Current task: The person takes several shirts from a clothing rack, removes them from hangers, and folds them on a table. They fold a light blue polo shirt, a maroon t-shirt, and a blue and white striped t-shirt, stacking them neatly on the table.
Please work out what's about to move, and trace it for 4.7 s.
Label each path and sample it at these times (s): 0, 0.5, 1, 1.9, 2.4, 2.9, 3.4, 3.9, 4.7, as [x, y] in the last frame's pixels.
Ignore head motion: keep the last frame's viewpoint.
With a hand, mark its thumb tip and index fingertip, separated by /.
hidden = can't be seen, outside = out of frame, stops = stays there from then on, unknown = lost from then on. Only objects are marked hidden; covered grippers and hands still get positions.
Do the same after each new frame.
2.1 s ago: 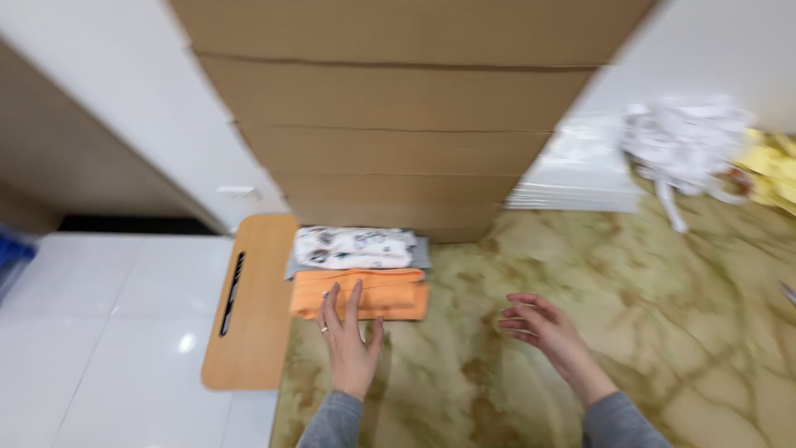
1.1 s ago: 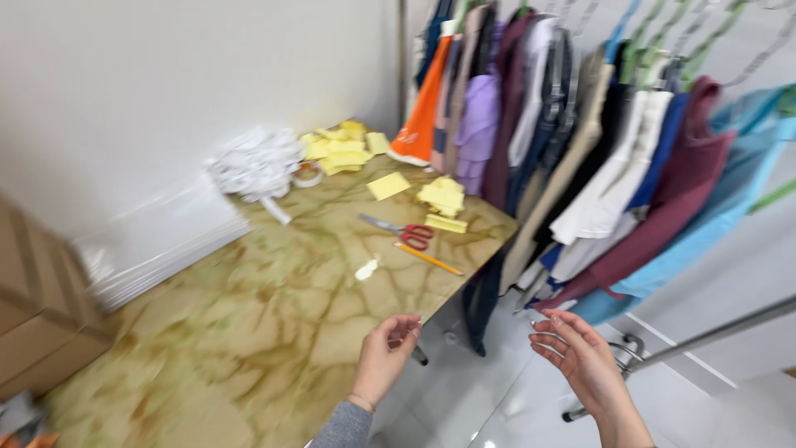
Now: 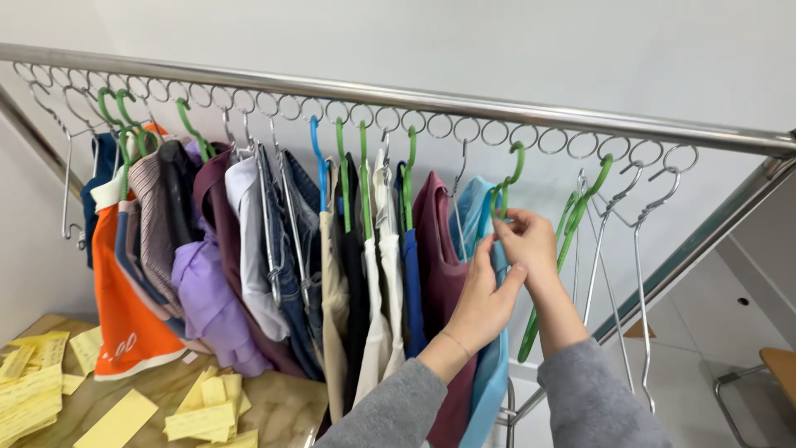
light blue polo shirt: [490, 324] [492, 368] [480, 384] [499, 403] [497, 442] outside outside outside outside
green plastic hanger: [504, 199] [504, 229] [507, 306] [563, 268] [559, 282] [559, 282] hidden hidden hidden
left hand: [524, 265]/[493, 235] [537, 331]/[520, 348] outside [497, 340]/[505, 353] [502, 425]/[505, 431] outside outside outside outside
right hand: [497, 223]/[500, 216] [494, 239]/[499, 243] [485, 266]/[495, 279] [562, 254]/[583, 221] outside outside outside outside outside

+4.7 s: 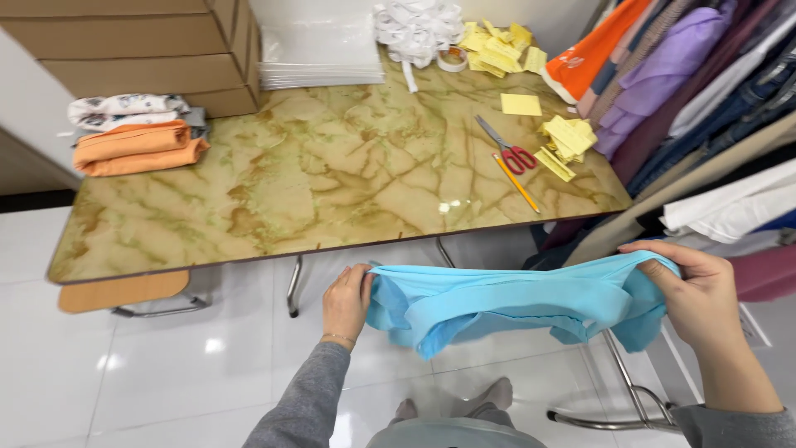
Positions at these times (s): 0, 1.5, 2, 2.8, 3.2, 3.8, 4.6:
light blue polo shirt: [516, 305] [385, 121] [374, 152] [375, 142] [369, 139] [382, 169] [370, 165]
left hand: [370, 274]/[369, 274] [204, 50]/[201, 75] [276, 113]/[271, 126] [348, 104]/[357, 117] [335, 119]/[336, 116] [282, 162]/[267, 171] [256, 121]/[226, 124]
right hand: [637, 257]/[628, 250] [526, 41]/[533, 44] [450, 95]/[460, 100] [401, 87]/[405, 98] [386, 109]/[389, 103] [392, 180]/[397, 159] [392, 184]/[397, 163]

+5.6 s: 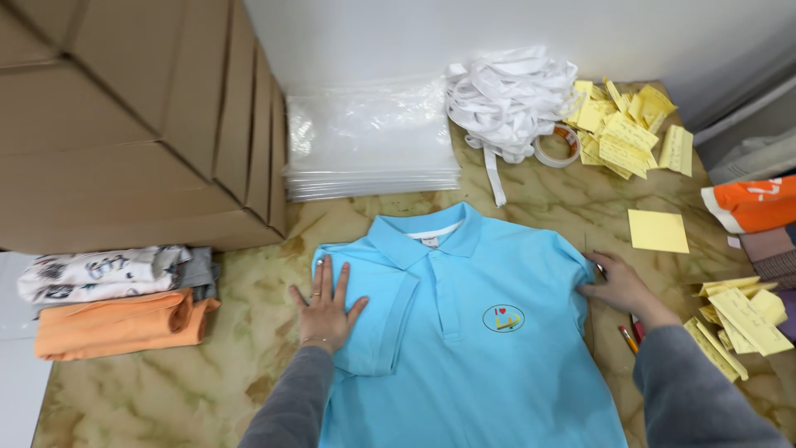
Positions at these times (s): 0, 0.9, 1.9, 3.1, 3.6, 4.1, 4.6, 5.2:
light blue polo shirt: [460, 336] [466, 354] [456, 365] [450, 375] [452, 383] [453, 397] [462, 427] [446, 430]
left hand: [367, 299]/[346, 262] [356, 307]/[337, 270] [405, 299]/[412, 294] [310, 333]/[321, 327] [335, 352]/[342, 337] [355, 375]/[345, 355] [340, 443]/[357, 422] [318, 410]/[323, 389]
right hand: [577, 289]/[585, 251] [670, 246]/[685, 257] [543, 287]/[542, 271] [567, 296]/[574, 295] [554, 306]/[549, 299] [542, 337]/[536, 309] [562, 397]/[564, 385] [560, 371]/[556, 352]

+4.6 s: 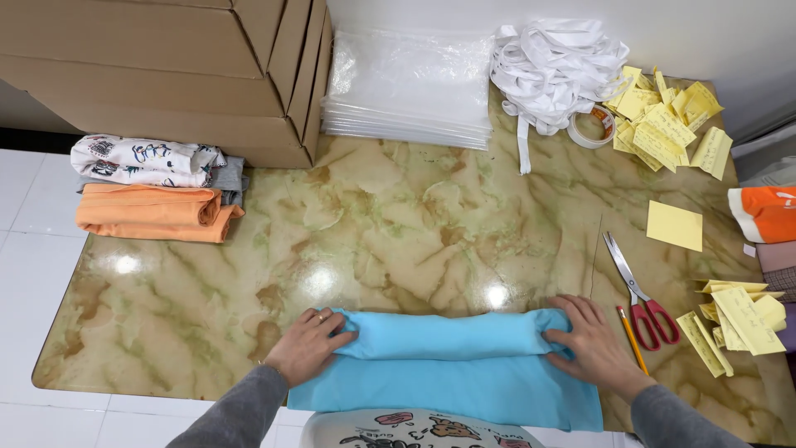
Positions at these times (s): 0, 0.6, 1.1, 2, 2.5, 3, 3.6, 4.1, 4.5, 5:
light blue polo shirt: [448, 358] [432, 358] [424, 363] [420, 382] [416, 381] [417, 387] [418, 375] [409, 355] [405, 347] [407, 347]
left hand: [333, 350]/[353, 335] [318, 319]/[327, 301] [325, 327]/[324, 313] [313, 367]/[316, 339] [279, 349]/[299, 341] [308, 369]/[313, 335] [300, 386]/[294, 365] [305, 352]/[306, 335] [309, 396]/[297, 378] [299, 380]/[295, 363]
right hand: [547, 353]/[551, 343] [549, 333]/[549, 314] [534, 352]/[535, 325] [530, 385]/[531, 343] [550, 390]/[532, 363] [532, 395]/[525, 341] [529, 397]/[530, 372] [517, 337]/[515, 317] [503, 357]/[517, 340] [396, 375]/[409, 339]

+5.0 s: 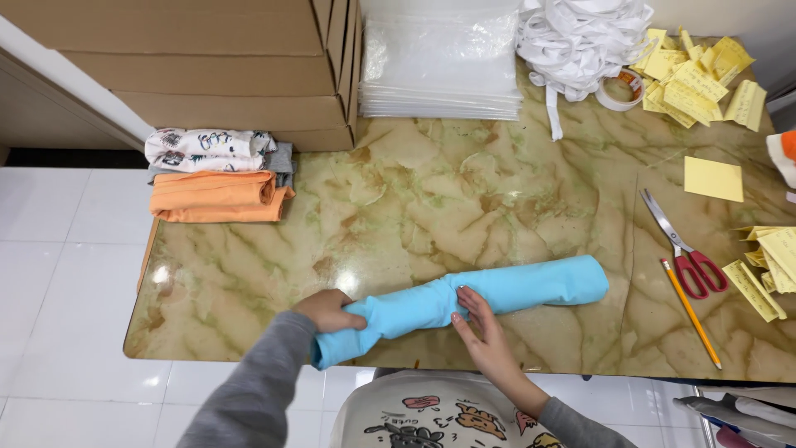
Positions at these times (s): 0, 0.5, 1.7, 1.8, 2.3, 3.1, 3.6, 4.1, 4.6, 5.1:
light blue polo shirt: [458, 299] [525, 282] [282, 276] [255, 269] [229, 239] [220, 224] [220, 224] hidden hidden hidden
left hand: [365, 326]/[356, 317] [561, 306]/[568, 276] [221, 296]/[238, 264] [185, 284]/[202, 256] [143, 245]/[163, 217] [340, 262]/[360, 242] [578, 402]/[611, 385] outside outside unknown
right hand: [454, 316]/[461, 287] [513, 291]/[507, 284] [325, 265]/[335, 269] [296, 261]/[306, 263] [266, 233]/[277, 235] [510, 301]/[500, 289] outside outside outside unknown

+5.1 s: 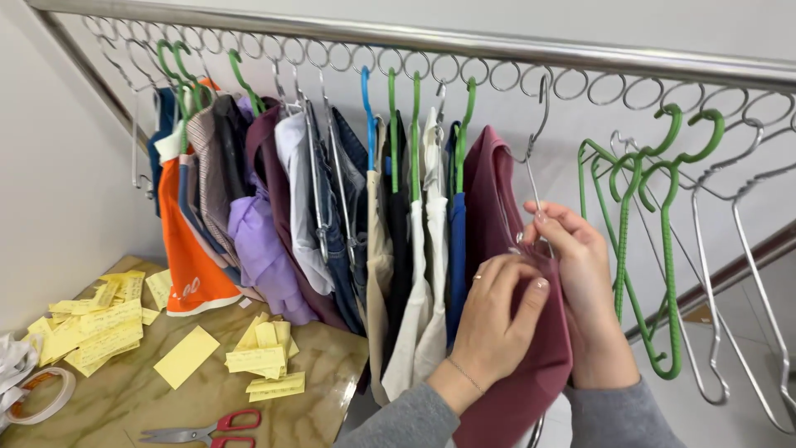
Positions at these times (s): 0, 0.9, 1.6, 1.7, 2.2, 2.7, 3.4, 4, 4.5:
maroon t-shirt: [522, 311] [502, 347] [488, 366] [490, 377] [494, 437] outside [554, 431] outside outside
silver wire hanger: [532, 180] [692, 319] [567, 218] [567, 227] [567, 227] [567, 227] [567, 227] [567, 227] hidden
left hand: [539, 284]/[540, 279] [505, 276]/[490, 301] [491, 310]/[478, 289] [490, 324]/[481, 303] [506, 444]/[500, 396] outside/[507, 439] outside outside unknown
right hand: [536, 218]/[527, 205] [652, 261]/[617, 247] [572, 235]/[576, 218] [588, 278]/[608, 242] outside/[522, 428] outside outside outside outside

